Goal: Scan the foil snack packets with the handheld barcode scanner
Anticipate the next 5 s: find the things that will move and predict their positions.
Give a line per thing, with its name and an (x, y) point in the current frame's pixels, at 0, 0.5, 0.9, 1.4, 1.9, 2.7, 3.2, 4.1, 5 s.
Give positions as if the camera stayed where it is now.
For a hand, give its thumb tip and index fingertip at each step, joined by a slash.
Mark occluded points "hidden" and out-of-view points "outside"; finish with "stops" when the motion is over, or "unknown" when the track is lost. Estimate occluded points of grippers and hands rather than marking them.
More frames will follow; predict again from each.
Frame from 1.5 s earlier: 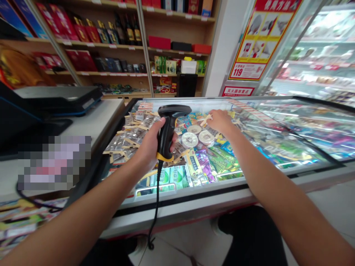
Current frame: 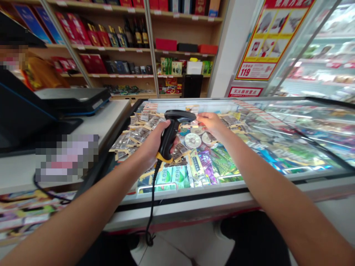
black and yellow barcode scanner: (171, 132) (169, 130) (169, 129) (166, 128) (165, 127) (172, 133) stops
foil snack packet with tan edges: (195, 118) (200, 113) (215, 115) hidden hidden hidden hidden hidden hidden
foil snack packet with tan edges: hidden hidden hidden hidden (177, 138) (193, 123) (195, 114) (199, 109) (231, 117)
left hand: (171, 121)/(178, 133) (169, 117)/(177, 130) (167, 116)/(177, 127) (164, 115)/(174, 127) (162, 114)/(172, 125) (173, 123)/(179, 133) (173, 124)/(179, 134) (176, 123)/(178, 137) (174, 122)/(175, 137)
right hand: (194, 117)/(195, 117) (203, 113)/(203, 113) (220, 109)/(219, 112) (193, 123)/(192, 126) (172, 136)/(174, 138) (192, 121)/(195, 120) (192, 119)/(198, 119) (199, 117)/(203, 116) (236, 116)/(240, 117)

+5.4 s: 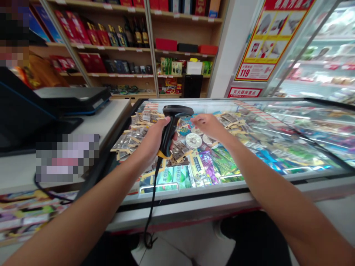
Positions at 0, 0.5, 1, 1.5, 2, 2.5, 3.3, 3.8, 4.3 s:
black and yellow barcode scanner: (170, 129) (170, 128) (177, 133) (175, 131) (172, 130) (170, 127) stops
foil snack packet with tan edges: (179, 151) (188, 136) (203, 116) (213, 122) (216, 125) hidden hidden hidden hidden
foil snack packet with tan edges: hidden (180, 160) (180, 160) (180, 160) (179, 160) (186, 142) (199, 121) (210, 105) hidden
left hand: (171, 117)/(177, 128) (170, 116)/(176, 128) (178, 123)/(185, 135) (174, 121)/(179, 133) (171, 119)/(177, 135) (168, 116)/(177, 129) (166, 116)/(175, 128) (165, 114)/(176, 126) (165, 114)/(176, 124)
right hand: (191, 120)/(195, 126) (184, 129)/(190, 130) (200, 116)/(204, 117) (217, 117)/(218, 113) (176, 157)/(179, 147) (193, 150)/(193, 149) (203, 121)/(196, 123) (211, 109)/(208, 113) (216, 112)/(223, 107)

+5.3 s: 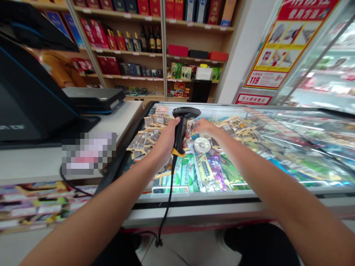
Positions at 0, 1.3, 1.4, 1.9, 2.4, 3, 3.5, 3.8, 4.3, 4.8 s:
black and yellow barcode scanner: (181, 128) (188, 134) (188, 133) (188, 133) (186, 132) (186, 131) (186, 132) (190, 136) stops
foil snack packet with tan edges: hidden (207, 111) (213, 116) (228, 132) hidden hidden hidden hidden hidden hidden
foil snack packet with tan edges: hidden (197, 148) (197, 148) (197, 148) (197, 148) (197, 148) (202, 145) (213, 120) (217, 120) hidden
left hand: (179, 118)/(188, 128) (188, 125)/(194, 135) (188, 124)/(194, 134) (188, 124)/(194, 134) (187, 122)/(192, 134) (186, 121)/(191, 132) (185, 122)/(191, 134) (191, 127)/(196, 137) stops

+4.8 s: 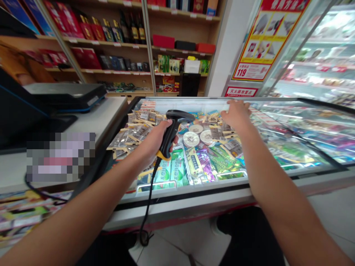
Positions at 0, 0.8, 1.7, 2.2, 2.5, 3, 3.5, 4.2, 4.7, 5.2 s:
black and yellow barcode scanner: (171, 131) (167, 128) (173, 132) (173, 132) (173, 129) (168, 128) (165, 124) (170, 130) (171, 134) (172, 131)
foil snack packet with tan edges: hidden (192, 118) (202, 111) (207, 111) hidden hidden hidden hidden hidden hidden
foil snack packet with tan edges: hidden hidden hidden hidden hidden hidden (178, 129) (190, 124) (195, 118) (202, 113)
left hand: (171, 121)/(176, 133) (168, 118)/(174, 129) (177, 122)/(181, 137) (176, 122)/(177, 139) (175, 120)/(175, 136) (169, 117)/(174, 130) (164, 115)/(172, 126) (171, 121)/(175, 133) (174, 125)/(177, 137) (173, 122)/(176, 135)
right hand: (222, 113)/(225, 106) (190, 119)/(194, 114) (203, 113)/(204, 106) (211, 107)/(211, 102) unknown

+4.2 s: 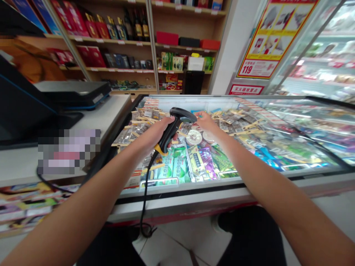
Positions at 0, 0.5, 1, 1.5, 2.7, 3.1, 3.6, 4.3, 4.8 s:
black and yellow barcode scanner: (172, 127) (174, 131) (174, 128) (171, 125) (176, 130) (177, 129) (171, 125) (158, 116) (168, 123)
foil snack packet with tan edges: (193, 122) (198, 116) (205, 111) hidden hidden hidden hidden hidden hidden
foil snack packet with tan edges: hidden hidden hidden hidden (197, 118) (198, 116) (238, 115) hidden hidden
foil snack packet with tan edges: hidden hidden hidden hidden hidden hidden hidden (170, 126) (187, 121)
left hand: (174, 118)/(178, 130) (177, 123)/(180, 134) (176, 119)/(179, 132) (173, 115)/(176, 125) (178, 119)/(183, 131) (178, 119)/(182, 131) (171, 114)/(178, 123) (156, 105)/(166, 114) (166, 113)/(172, 124)
right hand: (188, 120)/(194, 116) (201, 113)/(203, 110) (211, 105)/(212, 102) (219, 108)/(222, 98) (195, 123)/(198, 119) (199, 119)/(202, 115) (244, 111)/(240, 108) (174, 133)/(174, 127) (188, 125)/(190, 121)

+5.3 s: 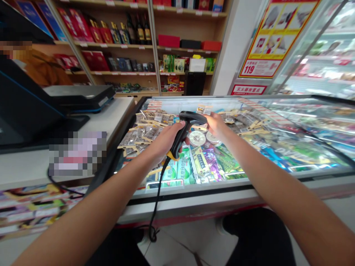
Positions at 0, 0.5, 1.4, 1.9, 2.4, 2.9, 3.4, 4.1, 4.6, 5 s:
black and yellow barcode scanner: (183, 132) (177, 125) (153, 110) (158, 113) (177, 128) (175, 126) (170, 120) (170, 122) (178, 129) (178, 129)
foil snack packet with tan edges: (204, 115) (213, 111) hidden hidden hidden hidden hidden hidden hidden hidden
foil snack packet with tan edges: hidden hidden hidden (178, 127) (205, 113) (217, 112) hidden hidden hidden hidden
foil snack packet with tan edges: hidden hidden hidden hidden hidden hidden (180, 135) (195, 120) (204, 111) (205, 112)
left hand: (186, 121)/(191, 134) (179, 115)/(184, 129) (148, 93)/(164, 104) (153, 99)/(167, 108) (179, 117)/(185, 129) (176, 115)/(180, 127) (170, 109)/(179, 119) (172, 111)/(180, 122) (181, 119)/(184, 133) (182, 120)/(182, 135)
right hand: (199, 115)/(200, 114) (214, 112)/(213, 112) (163, 147)/(164, 130) (182, 122)/(182, 122) (205, 111)/(209, 104) (219, 110)/(216, 105) (180, 131)/(182, 132) (191, 120)/(195, 120) (201, 114)/(205, 115) (201, 113)/(206, 115)

